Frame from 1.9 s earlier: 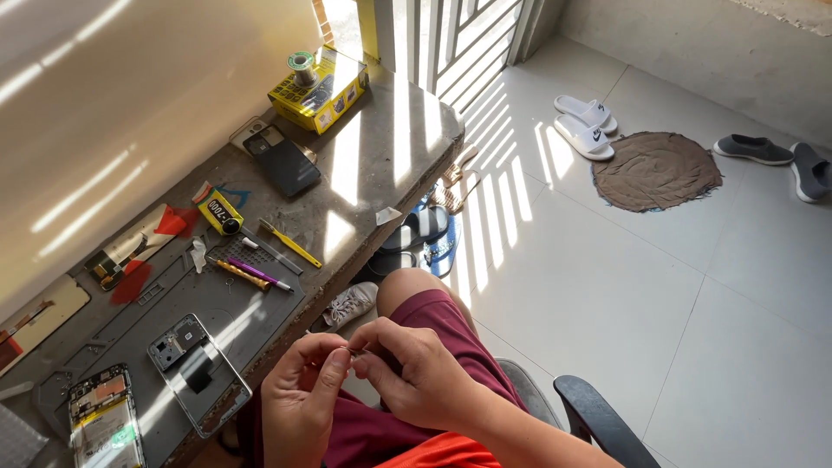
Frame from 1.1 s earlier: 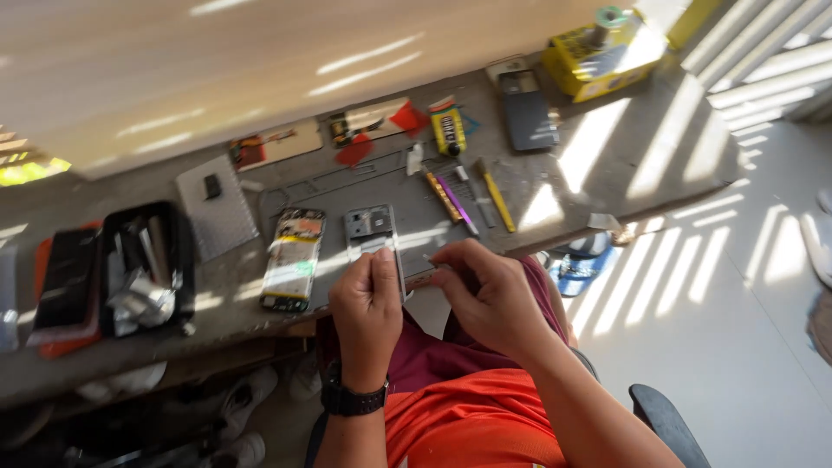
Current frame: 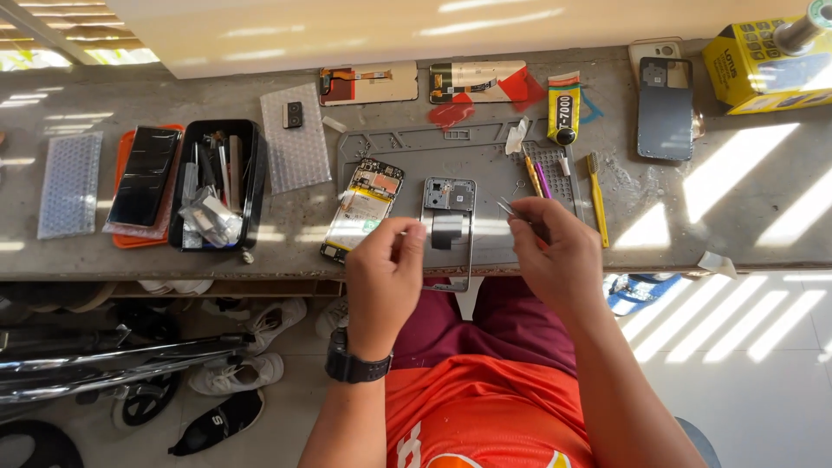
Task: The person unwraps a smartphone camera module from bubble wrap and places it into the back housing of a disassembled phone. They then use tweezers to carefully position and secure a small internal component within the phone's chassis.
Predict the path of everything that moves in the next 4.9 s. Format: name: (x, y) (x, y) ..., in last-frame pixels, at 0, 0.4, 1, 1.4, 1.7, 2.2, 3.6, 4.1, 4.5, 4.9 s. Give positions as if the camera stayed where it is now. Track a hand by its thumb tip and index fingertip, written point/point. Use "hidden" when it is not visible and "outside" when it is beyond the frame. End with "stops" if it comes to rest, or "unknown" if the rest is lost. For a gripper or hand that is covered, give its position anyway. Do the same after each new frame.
small thin metal tool: (508, 209) (482, 195) (464, 186) hidden hidden hidden (475, 191) hidden hidden hidden
left hand: (419, 224)/(426, 232) (472, 232)/(458, 191) (471, 236)/(444, 187) (472, 240)/(446, 190) (474, 233)/(445, 197) (473, 231)/(444, 194) (479, 234)/(442, 189) (475, 235)/(441, 189) stops
right hand: (519, 224)/(518, 209) (482, 201)/(481, 188) (471, 195)/(467, 187) (471, 200)/(464, 197) (467, 208)/(467, 202) (471, 206)/(467, 194) (483, 197)/(479, 192) stops

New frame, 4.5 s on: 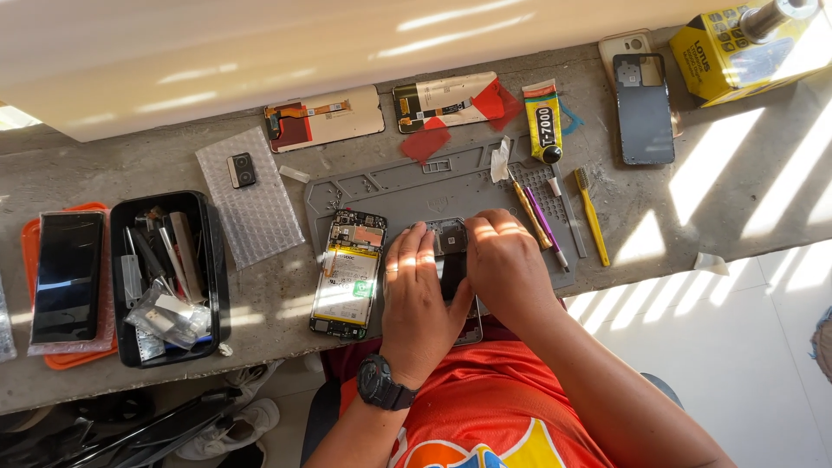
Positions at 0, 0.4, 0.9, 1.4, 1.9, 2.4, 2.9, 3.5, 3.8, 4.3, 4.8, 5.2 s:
small thin metal tool: hidden hidden hidden hidden hidden hidden (474, 238) (428, 300) (367, 317) (467, 236) (482, 241) (463, 227)
grey phone housing frame: (452, 273) (454, 274) (451, 275) (452, 274) (451, 276) (451, 275) (450, 276) (427, 292) (427, 292) (427, 292) (445, 282) (442, 278)
left hand: (469, 282)/(431, 234) (473, 281)/(433, 234) (479, 277)/(431, 233) (472, 278)/(432, 233) (478, 276)/(431, 232) (479, 277)/(430, 233) (471, 271)/(431, 232) (413, 297)/(419, 297) (256, 331)/(266, 352) (354, 320)/(338, 309) (466, 289)/(455, 267) (456, 287)/(442, 270)
right hand: (473, 231)/(471, 224) (472, 228)/(468, 225) (473, 227)/(467, 222) (467, 228)/(467, 223) (472, 227)/(470, 225) (469, 228)/(469, 226) (484, 239)/(481, 234) (447, 299)/(432, 293) (379, 316)/(369, 307) (483, 248)/(480, 237) (487, 244)/(479, 229) (475, 234)/(465, 224)

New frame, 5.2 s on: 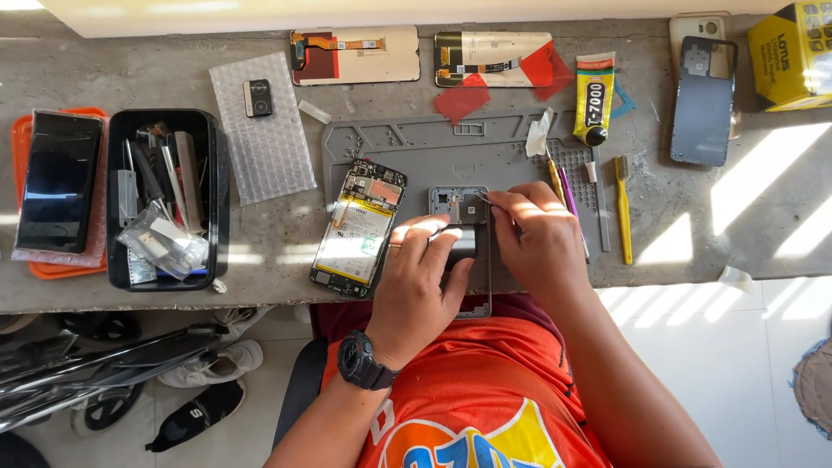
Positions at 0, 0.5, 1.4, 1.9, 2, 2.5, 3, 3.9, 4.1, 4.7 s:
small thin metal tool: (487, 199) (489, 195) (435, 223) (434, 223) (433, 223) (433, 224) (434, 222) (439, 223) (436, 223) (405, 261)
grey phone housing frame: (460, 248) (463, 245) (456, 248) (454, 249) (454, 249) (456, 250) (456, 251) (458, 252) (457, 252) (445, 264)
left hand: (471, 261)/(458, 240) (467, 256)/(455, 233) (441, 245)/(422, 204) (436, 244)/(420, 200) (436, 244)/(419, 200) (432, 246)/(418, 201) (432, 246)/(418, 202) (432, 245)/(417, 204) (434, 245)/(418, 205) (384, 259)/(396, 265)
right hand: (499, 208)/(490, 196) (499, 201)/(491, 193) (456, 226)/(450, 230) (452, 223)/(446, 229) (454, 223)/(445, 229) (449, 222)/(444, 230) (449, 218)/(447, 226) (449, 223)/(450, 225) (448, 225)/(448, 227) (423, 256)/(412, 254)

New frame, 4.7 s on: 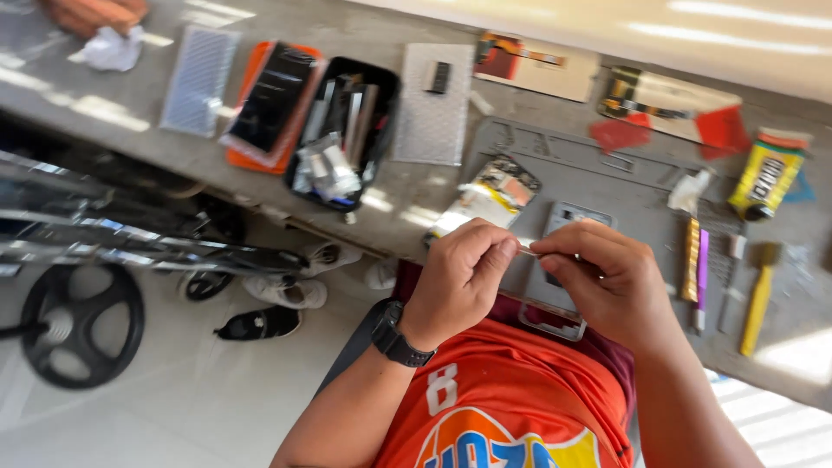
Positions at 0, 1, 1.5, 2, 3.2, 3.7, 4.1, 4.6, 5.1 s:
small thin metal tool: (528, 252) (555, 236) (556, 235) (554, 233) (561, 240) (527, 277) (474, 259) (610, 252) (549, 264)
left hand: (513, 242)/(519, 253) (551, 303)/(553, 274) (550, 303)/(550, 268) (551, 298)/(550, 266) (553, 298)/(549, 268) (522, 272)/(518, 273) (401, 229)/(375, 254) (474, 255)/(468, 250) (540, 338)/(540, 298)
right hand: (544, 255)/(535, 249) (564, 246)/(563, 238) (575, 245)/(566, 240) (577, 242)/(562, 236) (581, 244)/(577, 249) (535, 276)/(522, 276) (484, 258)/(473, 254) (617, 260)/(609, 246) (581, 278)/(560, 267)

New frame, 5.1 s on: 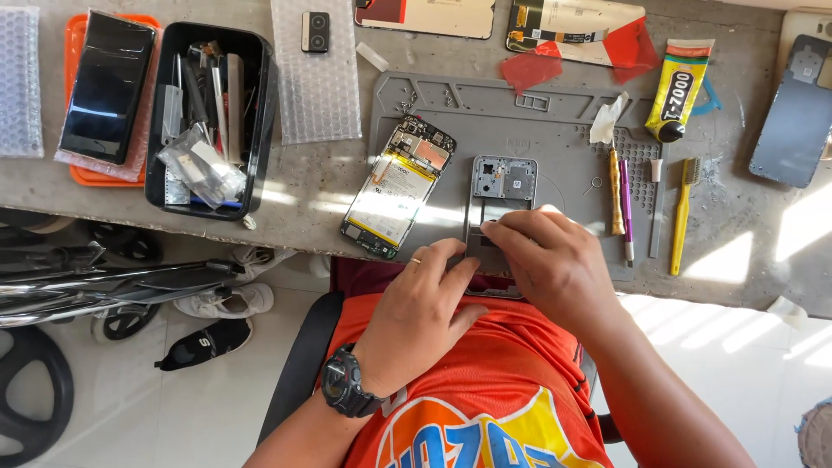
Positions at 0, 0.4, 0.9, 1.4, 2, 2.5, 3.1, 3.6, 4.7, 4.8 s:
small thin metal tool: (477, 229) (474, 225) (475, 226) (474, 227) (475, 227) (476, 229) (476, 227) (484, 227) (486, 254) (482, 253)
left hand: (483, 306)/(474, 266) (477, 292)/(476, 261) (478, 290)/(476, 262) (477, 292)/(475, 263) (477, 292)/(476, 264) (476, 292)/(476, 265) (475, 292)/(475, 265) (475, 292)/(476, 262) (438, 280)/(405, 304) (437, 282)/(408, 308)
right hand: (511, 237)/(488, 229) (507, 235)/(485, 227) (508, 234)/(485, 228) (503, 237)/(485, 229) (509, 236)/(485, 228) (510, 237)/(487, 229) (506, 233)/(485, 228) (522, 230)/(498, 227) (507, 259)/(496, 256) (504, 258)/(491, 256)

